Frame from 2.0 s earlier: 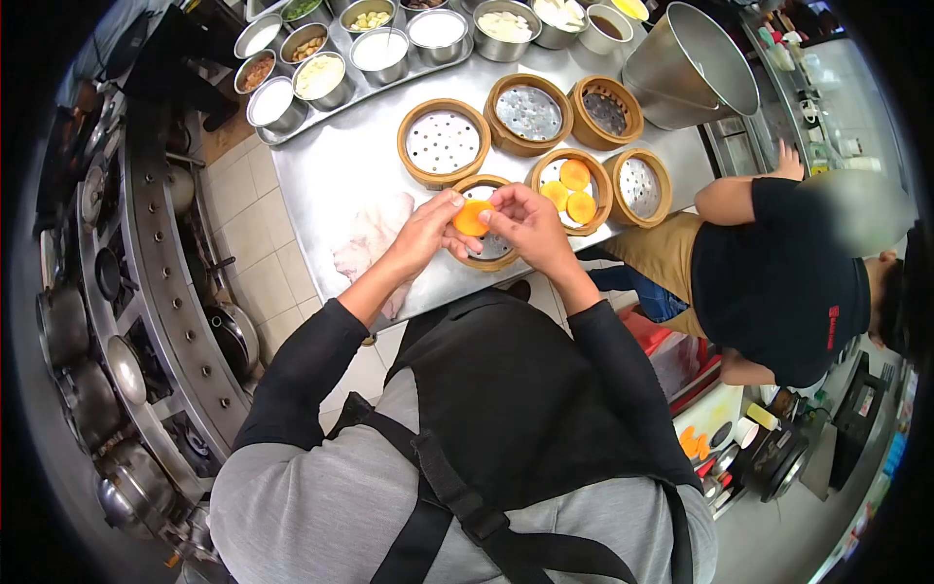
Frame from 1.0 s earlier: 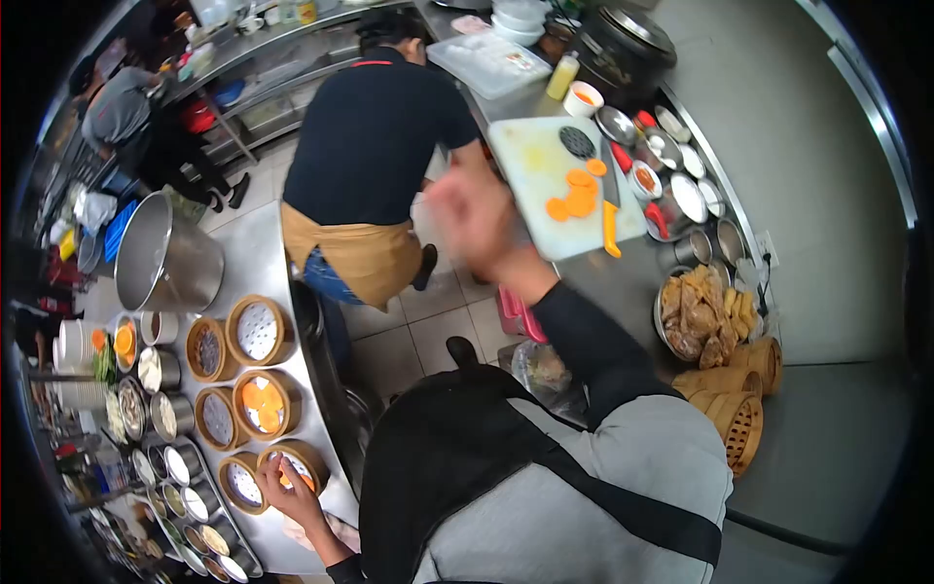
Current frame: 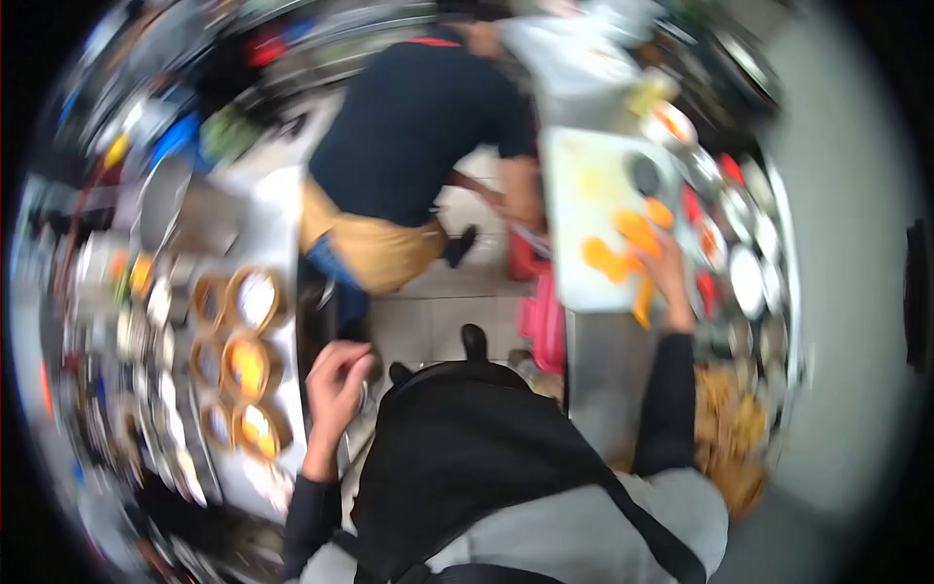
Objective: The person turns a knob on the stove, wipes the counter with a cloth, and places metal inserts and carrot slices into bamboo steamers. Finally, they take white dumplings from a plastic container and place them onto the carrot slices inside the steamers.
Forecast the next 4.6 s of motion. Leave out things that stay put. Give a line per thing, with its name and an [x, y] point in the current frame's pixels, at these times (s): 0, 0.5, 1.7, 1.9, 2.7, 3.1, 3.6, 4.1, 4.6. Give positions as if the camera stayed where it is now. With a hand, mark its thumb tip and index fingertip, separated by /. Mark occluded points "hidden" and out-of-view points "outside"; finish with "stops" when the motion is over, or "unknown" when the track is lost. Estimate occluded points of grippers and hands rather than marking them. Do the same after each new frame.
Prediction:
small stack of carrot slices: [636, 231] [306, 360] [212, 469] [210, 463] [218, 430] stops
small stack of carrot slices: hidden hidden hidden hidden hidden hidden [638, 222] [630, 230] [298, 353]
left hand: [366, 360]/[366, 353] [295, 371]/[308, 352] [208, 479]/[208, 468] [203, 473]/[202, 462] [189, 450]/[184, 441] [218, 456]/[214, 447] [345, 411]/[345, 401] [418, 384]/[427, 362] [237, 404]/[239, 390]
right hand: [638, 252]/[645, 231] [312, 364]/[287, 345] [216, 445]/[217, 436] [200, 463]/[202, 457] [195, 371]/[192, 361] [192, 410]/[192, 404] [619, 216]/[625, 211] [633, 239]/[628, 226] [250, 390]/[262, 388]

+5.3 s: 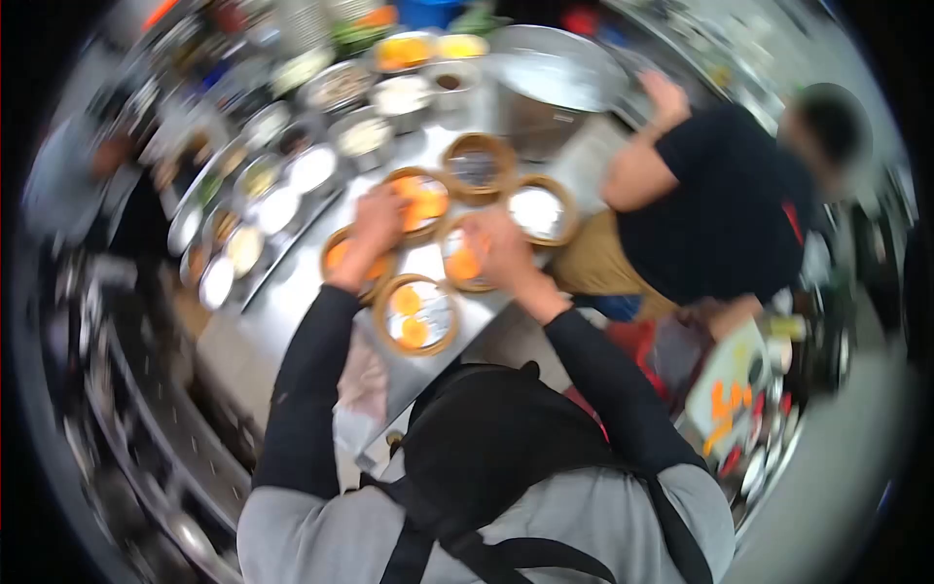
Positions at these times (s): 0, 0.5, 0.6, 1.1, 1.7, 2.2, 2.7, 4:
small stack of carrot slices: hidden [743, 400] [743, 400] [744, 397] [759, 388] [496, 259] [346, 226] [485, 153]
left hand: [397, 212]/[403, 204] [520, 220]/[523, 197] [606, 263]/[617, 244] [667, 377]/[679, 368] [697, 379]/[697, 373] [501, 260]/[502, 245] [349, 223]/[350, 214] [477, 179]/[477, 168]
right hand: [469, 236]/[472, 233] [731, 404]/[734, 403] [741, 404]/[744, 403] [737, 401]/[740, 395] [755, 392]/[763, 373] [522, 266]/[530, 255] [426, 301]/[429, 297] [564, 332]/[567, 332]

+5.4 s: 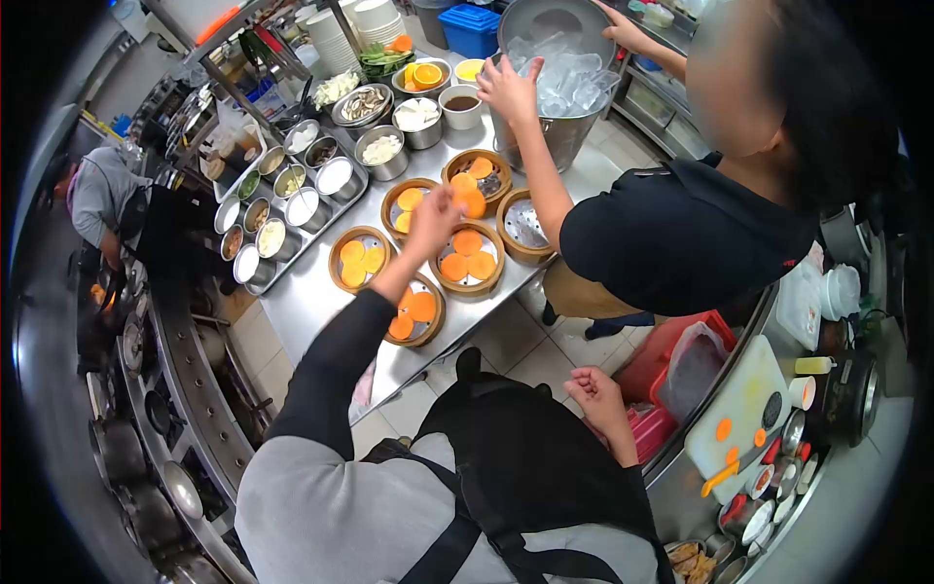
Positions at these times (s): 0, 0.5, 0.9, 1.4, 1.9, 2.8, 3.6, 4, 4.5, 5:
small stack of carrot slices: hidden hidden [731, 454] [758, 433] [722, 437] [465, 272] [526, 222] stops
left hand: [470, 210]/[466, 199] [476, 170]/[467, 169] [557, 282]/[561, 272] [610, 387]/[619, 376] [636, 407]/[642, 391] [461, 260]/[467, 260] [522, 228]/[520, 212] [526, 227]/[528, 218] [613, 370]/[616, 362] [601, 370]/[604, 362]
right hand: [567, 385]/[572, 375] [638, 412]/[640, 415] [731, 458]/[740, 456] [756, 438]/[768, 436] [714, 441]/[725, 433] [531, 203]/[537, 195] [542, 229]/[548, 224] [691, 423]/[691, 423] [779, 397]/[787, 396] [798, 357]/[794, 360]

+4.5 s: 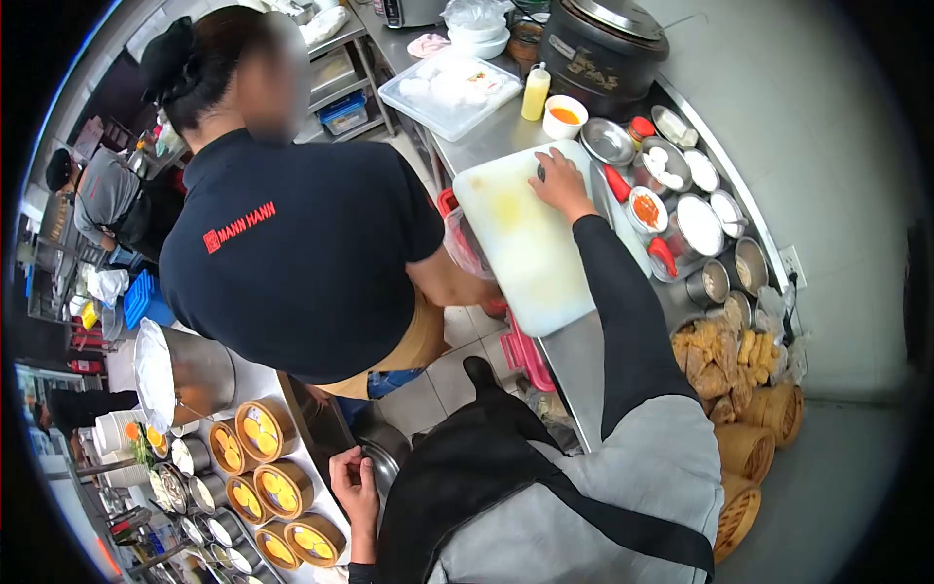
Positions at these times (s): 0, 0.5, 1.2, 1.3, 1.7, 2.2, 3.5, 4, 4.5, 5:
clear plastic dumpling container: [450, 93] [450, 93] [481, 96] [492, 88] [485, 96] [426, 85] outside outside outside outside
clear plastic lid with label: [450, 89] [450, 89] [484, 91] [496, 85] [487, 92] [426, 81] [288, 570] outside outside outside
pink cloth: [345, 582] [345, 582] [345, 582] [345, 582] [345, 582] [345, 582] [345, 582] outside [426, 530] hidden
left hand: [365, 459]/[359, 453] [376, 452]/[370, 446] [395, 496]/[379, 491] [391, 495]/[372, 490] [380, 491]/[354, 486] [384, 478]/[357, 467] outside outside outside outside
right hand: [535, 178]/[541, 162] [502, 128]/[504, 133] [460, 110]/[459, 114] [463, 107]/[459, 110] [449, 113]/[446, 110] [446, 113]/[439, 110] outside/[349, 572] outside [418, 554]/[412, 546] [560, 419]/[559, 405]

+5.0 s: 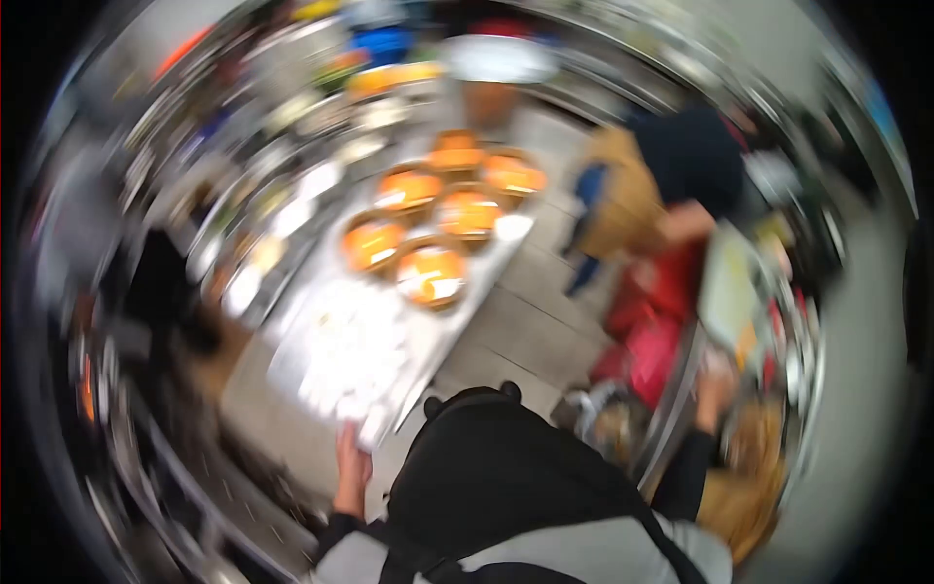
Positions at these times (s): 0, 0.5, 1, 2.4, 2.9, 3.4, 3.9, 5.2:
clear plastic lid with label: [341, 352] [346, 359] [347, 355] [333, 348] [248, 377] [266, 483] [249, 465] [311, 120]
left hand: [345, 424]/[351, 414] [361, 441]/[347, 432] [345, 428]/[329, 421] [337, 428]/[318, 420] [242, 464]/[243, 449] [282, 511]/[276, 514] [285, 521]/[280, 518] [312, 504]/[306, 493]
right hand: [710, 357]/[719, 347] [377, 309]/[375, 291] [356, 307]/[363, 296] [345, 305]/[354, 284] [231, 315]/[244, 318] [344, 402]/[339, 396] [368, 375]/[368, 374] [340, 121]/[343, 124]

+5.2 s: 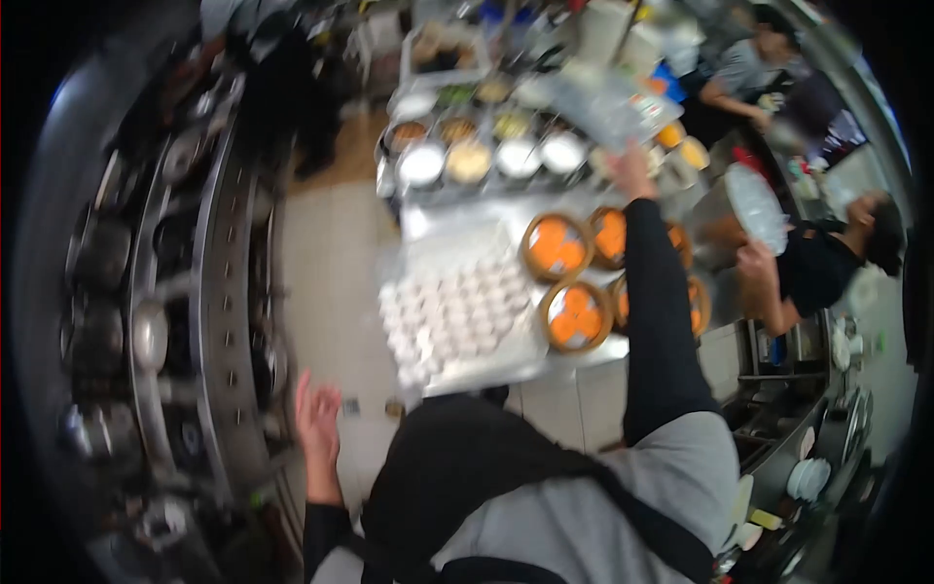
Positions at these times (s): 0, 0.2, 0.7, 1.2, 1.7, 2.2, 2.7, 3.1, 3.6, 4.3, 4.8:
white dumplings: [414, 359] [414, 359] [415, 365] [431, 354] [452, 340] [462, 343] [446, 314] [462, 304] [485, 291] [567, 322] [571, 329]
white dumpling: hidden hidden hidden hidden hidden [491, 341] [488, 334] hidden hidden [588, 319] [585, 315]
left hand: [308, 391]/[308, 372] [359, 375]/[355, 357] [417, 361]/[408, 348] [430, 378]/[422, 352] [468, 361]/[460, 340] [473, 365]/[460, 339] [440, 309]/[444, 307] [440, 283]/[455, 284] [472, 295]/[477, 281] [557, 336]/[559, 312] [434, 330]/[418, 297]
right hand: [628, 138]/[625, 140] [585, 189]/[583, 187] [494, 359]/[498, 353] [475, 352]/[478, 343] [466, 325]/[467, 325] [465, 351]/[470, 344] [471, 337]/[479, 328] [440, 293]/[448, 286] [505, 267]/[480, 273] [580, 335]/[592, 307] [471, 356]/[493, 330]

